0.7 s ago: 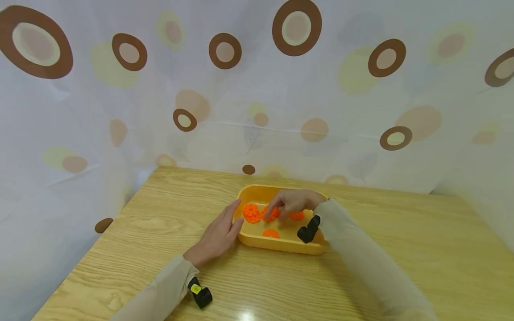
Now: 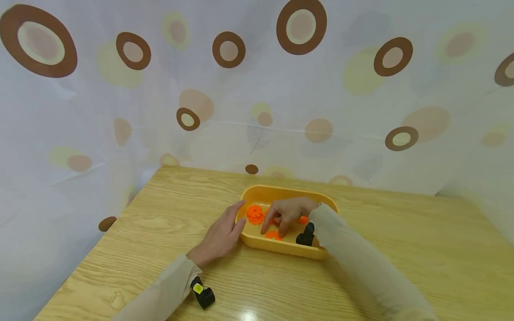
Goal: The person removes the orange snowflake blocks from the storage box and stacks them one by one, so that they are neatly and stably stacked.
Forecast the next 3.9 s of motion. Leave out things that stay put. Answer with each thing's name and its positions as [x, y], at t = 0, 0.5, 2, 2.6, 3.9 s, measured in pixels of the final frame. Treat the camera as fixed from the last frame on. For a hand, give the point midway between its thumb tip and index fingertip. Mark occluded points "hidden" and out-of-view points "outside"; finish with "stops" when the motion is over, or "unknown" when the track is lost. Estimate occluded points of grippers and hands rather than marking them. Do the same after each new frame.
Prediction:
orange snowflake block: [273, 235] [272, 236] [276, 231] [291, 216] [344, 201]
right hand: [277, 232] [278, 234] [286, 222] [304, 208] [351, 200]

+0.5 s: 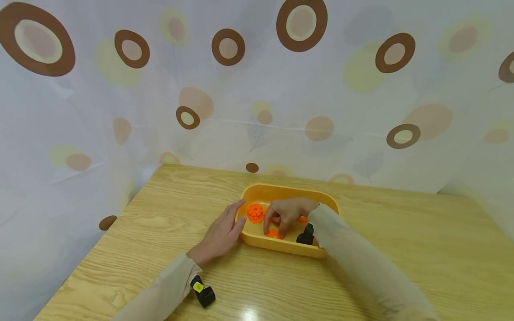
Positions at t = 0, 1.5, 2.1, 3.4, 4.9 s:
orange snowflake block: [273, 235] [277, 230] [292, 215] [345, 200] [352, 223]
right hand: [278, 233] [287, 221] [305, 207] [352, 199] [358, 216]

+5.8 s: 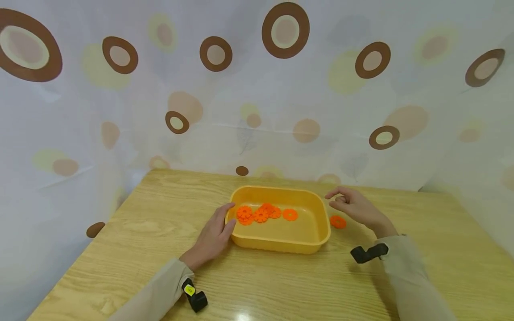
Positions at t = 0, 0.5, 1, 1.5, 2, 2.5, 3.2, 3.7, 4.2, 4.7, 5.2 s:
orange snowflake block: [290, 215] [290, 215] [290, 215] [290, 215] [290, 215] [290, 215] [291, 223] [293, 221] [291, 218] [293, 200] [317, 191]
right hand: [330, 200] [312, 198] [303, 200] [299, 204] [296, 210] [295, 213] [298, 222] [300, 221] [298, 214] [301, 200] [323, 191]

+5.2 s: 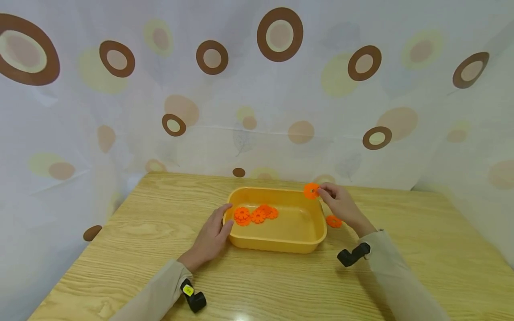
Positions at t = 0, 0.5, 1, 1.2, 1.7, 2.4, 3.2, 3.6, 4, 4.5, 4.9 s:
orange snowflake block: [312, 191] [333, 189] [347, 197] [346, 203] [338, 215] [335, 218] stops
right hand: [319, 191] [340, 190] [353, 197] [351, 201] [345, 212] [342, 214] [343, 209] [334, 198] [319, 191] [302, 189] [289, 191]

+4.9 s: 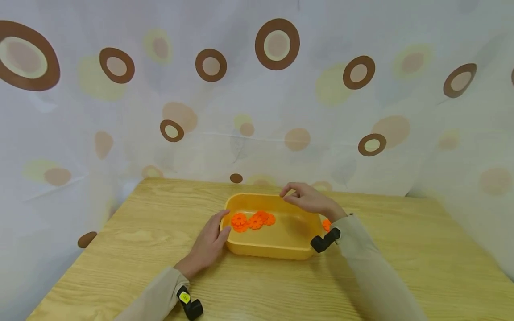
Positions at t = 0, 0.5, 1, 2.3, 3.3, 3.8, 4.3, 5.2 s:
orange snowflake block: [255, 222] [255, 222] [255, 222] [255, 220] [258, 217] [258, 214] [260, 212] [287, 201]
right hand: [287, 197] [272, 202] [264, 205] [261, 220] [263, 217] [262, 214] [265, 211] [290, 202]

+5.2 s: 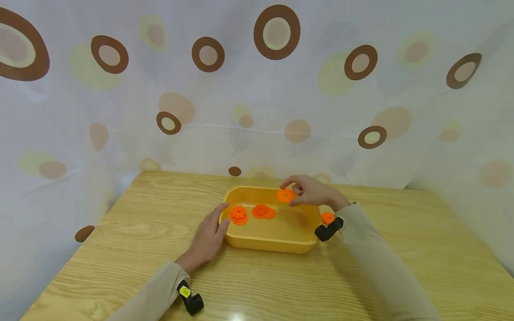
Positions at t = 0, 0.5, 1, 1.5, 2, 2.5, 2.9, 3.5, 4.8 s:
orange snowflake block: [286, 195] [300, 203] [306, 201] [325, 200] [330, 213] stops
right hand: [289, 196] [301, 202] [307, 201] [326, 201] [332, 213] [331, 218] [332, 216] [331, 210] [288, 186]

